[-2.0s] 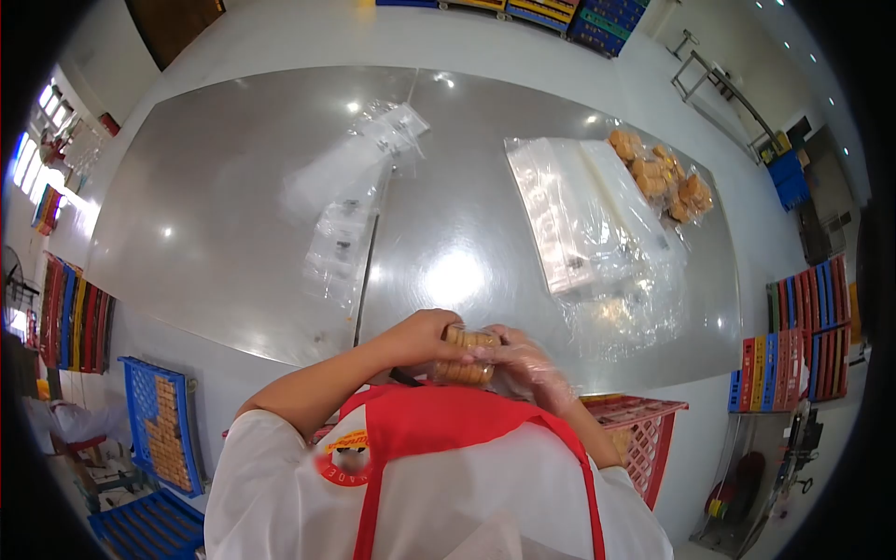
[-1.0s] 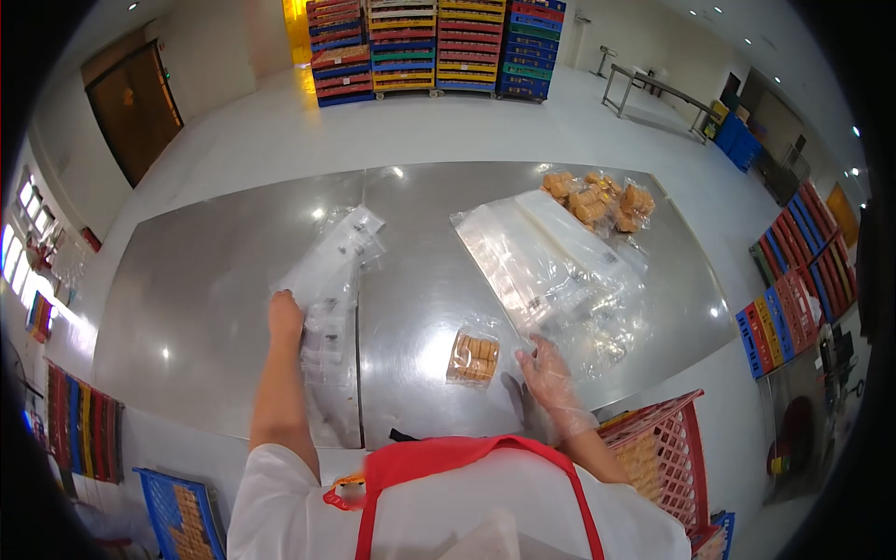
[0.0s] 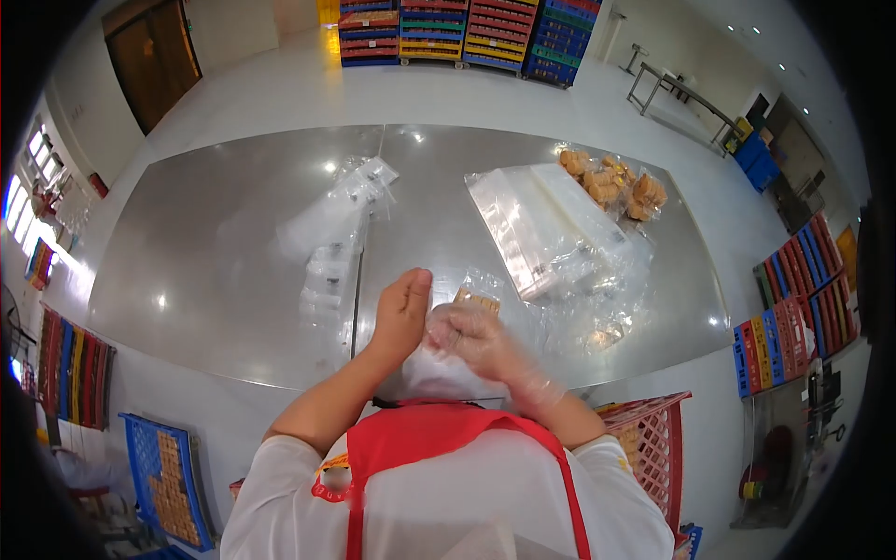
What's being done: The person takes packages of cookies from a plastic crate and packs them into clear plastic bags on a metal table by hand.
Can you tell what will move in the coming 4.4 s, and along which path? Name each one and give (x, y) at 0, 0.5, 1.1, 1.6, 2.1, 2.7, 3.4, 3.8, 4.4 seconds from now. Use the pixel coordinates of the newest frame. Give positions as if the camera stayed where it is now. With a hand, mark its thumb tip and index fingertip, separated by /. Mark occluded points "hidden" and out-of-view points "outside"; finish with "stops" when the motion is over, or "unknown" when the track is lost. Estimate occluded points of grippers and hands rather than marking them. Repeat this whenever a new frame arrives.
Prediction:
long clear plastic bag: (437, 361) (482, 321) (481, 291) (472, 314) (500, 273) (489, 278) (485, 303) (517, 333) (503, 345)
left hand: (421, 270)/(423, 294) (433, 268)/(434, 300) (448, 300)/(446, 301) (444, 308)/(451, 307) (453, 317)/(471, 291) (535, 368)/(556, 350) (418, 261)/(420, 271) (382, 243)/(389, 250) (417, 276)/(421, 284)
right hand: (437, 318)/(439, 332) (474, 277)/(477, 277) (464, 269)/(462, 256) (464, 294)/(467, 299) (477, 333)/(476, 323) (461, 243)/(432, 232) (435, 334)/(431, 269) (462, 354)/(455, 297) (476, 388)/(464, 317)

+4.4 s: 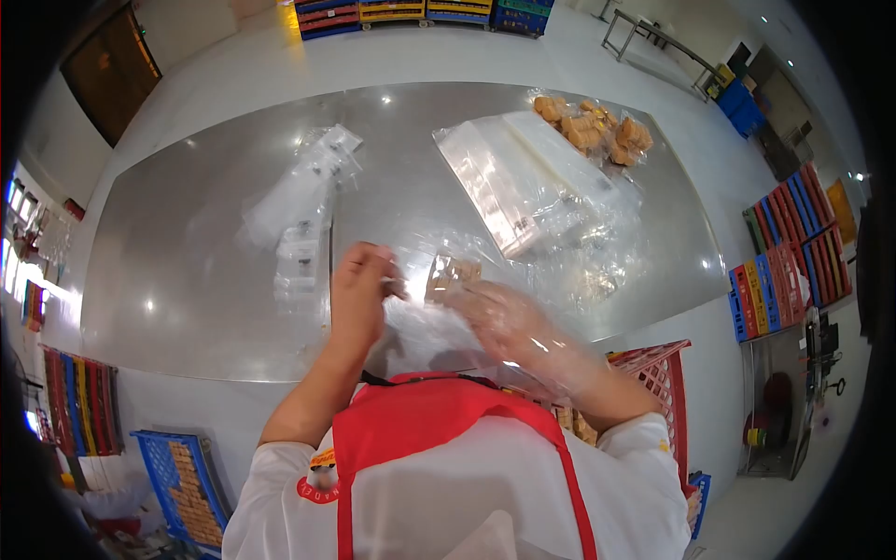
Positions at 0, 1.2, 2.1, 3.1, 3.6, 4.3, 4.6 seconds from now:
clear pack of round cookies: (454, 279) (454, 279) (456, 319) (435, 364) (430, 355) (488, 314) (505, 285)
long clear plastic bag: (483, 319) (419, 250) (372, 247) (372, 247) (372, 247) (372, 247) (380, 224)
left hand: (381, 250)/(386, 258) (356, 181)/(360, 183) (452, 303)/(440, 274) (421, 338)/(421, 328) (429, 378)/(416, 341) (391, 326)/(397, 305) (390, 285)/(402, 267)
right hand: (459, 367)/(437, 290) (537, 299)/(531, 289) (486, 285)/(487, 281) (446, 329)/(434, 327) (446, 323)/(430, 329) (506, 309)/(494, 280) (514, 300)/(521, 245)

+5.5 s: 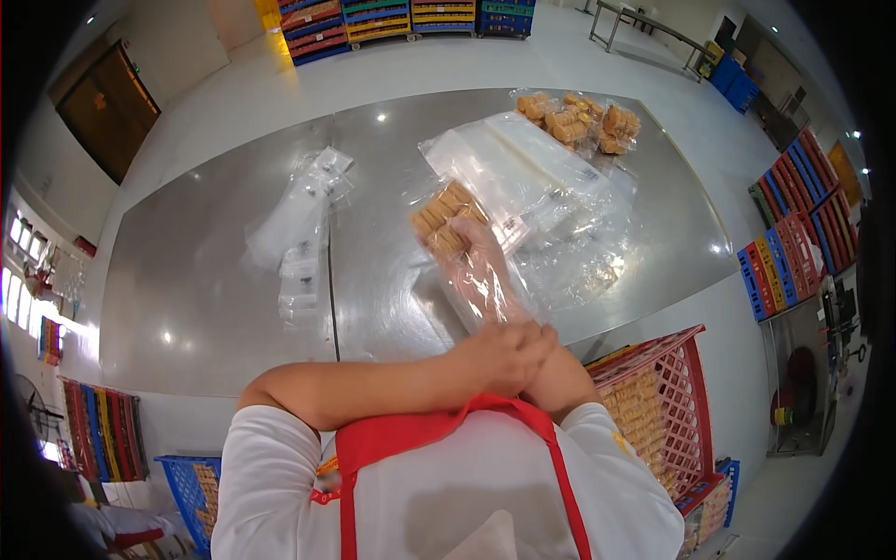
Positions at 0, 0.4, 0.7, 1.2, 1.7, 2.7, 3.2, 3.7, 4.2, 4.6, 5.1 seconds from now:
clear pack of round cookies: (448, 220) (411, 218) (411, 211) (407, 250) (400, 243) (412, 218) stops
long clear plastic bag: (469, 266) (432, 241) (441, 257) (436, 267) (431, 263) (437, 253) stops
clear pack of round cookies: hidden hidden hidden hidden hidden hidden (687, 485) (676, 480) (693, 473) (713, 448) (656, 409)
clear pack of round cookies: hidden hidden hidden hidden hidden hidden (687, 494) (684, 490) (695, 482) (721, 458) (711, 382)
clear pack of round cookies: hidden hidden hidden hidden hidden hidden (689, 503) (703, 491) (719, 478) (732, 465) (756, 410)
left hand: (510, 359)/(535, 338) (381, 193)/(409, 178) (427, 260)/(452, 255) (448, 319)/(453, 323) (445, 316)/(449, 323) (468, 371)/(469, 375) (637, 480)/(631, 473) (673, 485)/(676, 472) (688, 479)/(698, 467) (700, 463)/(711, 438) (639, 428)/(650, 412)
right hand: (455, 218)/(451, 198) (410, 228)/(409, 181) (417, 226)/(403, 202) (400, 251)/(390, 238) (402, 248)/(384, 230) (571, 464)/(567, 462) (637, 523)/(637, 522) (679, 494)/(683, 490) (686, 485)/(686, 482) (710, 468)/(713, 465) (676, 433)/(681, 443)

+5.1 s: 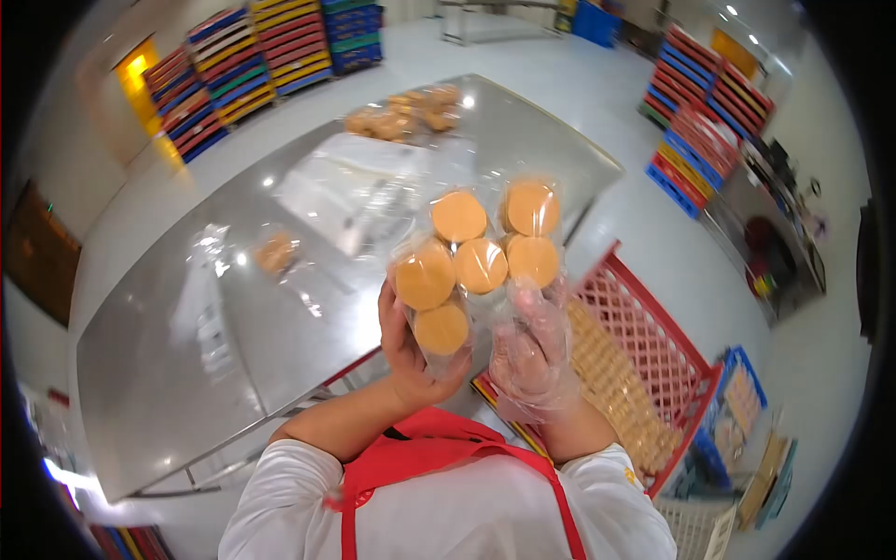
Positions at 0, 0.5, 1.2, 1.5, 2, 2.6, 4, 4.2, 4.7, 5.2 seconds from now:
clear pack of round cookies: (431, 297) (243, 299) (166, 262) (243, 318) (245, 326) (266, 347) (238, 315) (241, 320) (216, 307) (195, 322)
clear pack of round cookies: (469, 241) (250, 242) (167, 232) (261, 324) (252, 326) (283, 345) (252, 298) (261, 308) (253, 277) (227, 338)
clear pack of round cookies: (532, 232) (300, 210) (193, 201) (273, 302) (260, 300) (283, 315) hidden hidden (264, 309) (264, 309)
left hand: (464, 334)/(398, 295) (289, 313)/(234, 311) (214, 280)/(166, 274) (238, 330)/(249, 319) (271, 348)/(248, 318) (285, 371)/(259, 336) (266, 344)/(236, 310) (267, 347)/(239, 316) (225, 317)/(228, 309) (182, 356)/(198, 311)
right hand: (503, 320)/(507, 326) (298, 302)/(302, 309) (213, 252)/(211, 251) (265, 297)/(268, 297) (265, 313)/(265, 286) (307, 349)/(287, 293) (248, 258)/(258, 274) (253, 267)/(264, 280) (260, 260)/(268, 276) (226, 299)/(229, 287)

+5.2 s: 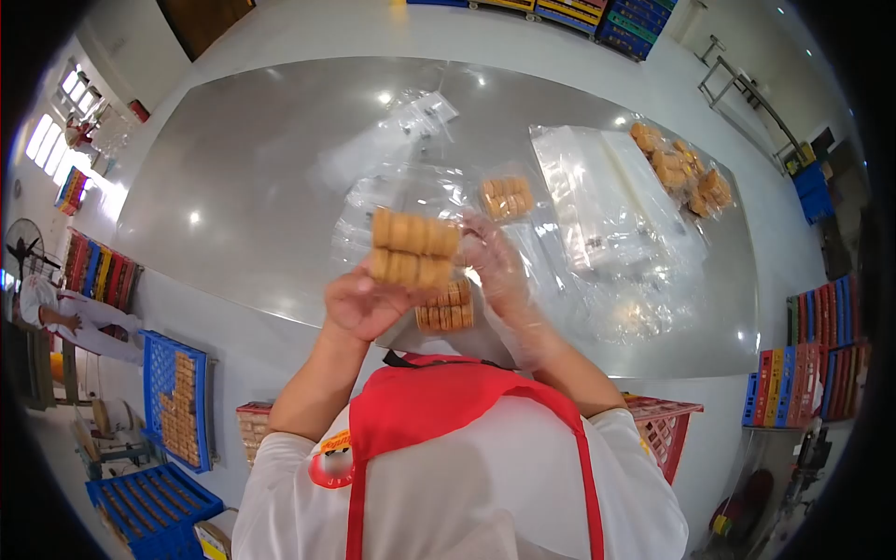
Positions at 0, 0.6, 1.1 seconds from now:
clear pack of round cookies: (413, 252) (479, 342) (481, 350)
left hand: (363, 281)/(417, 230) (469, 298)/(473, 298) (467, 314)/(469, 309)
right hand: (465, 246)/(465, 221) (506, 301)/(498, 303) (502, 303)/(497, 311)

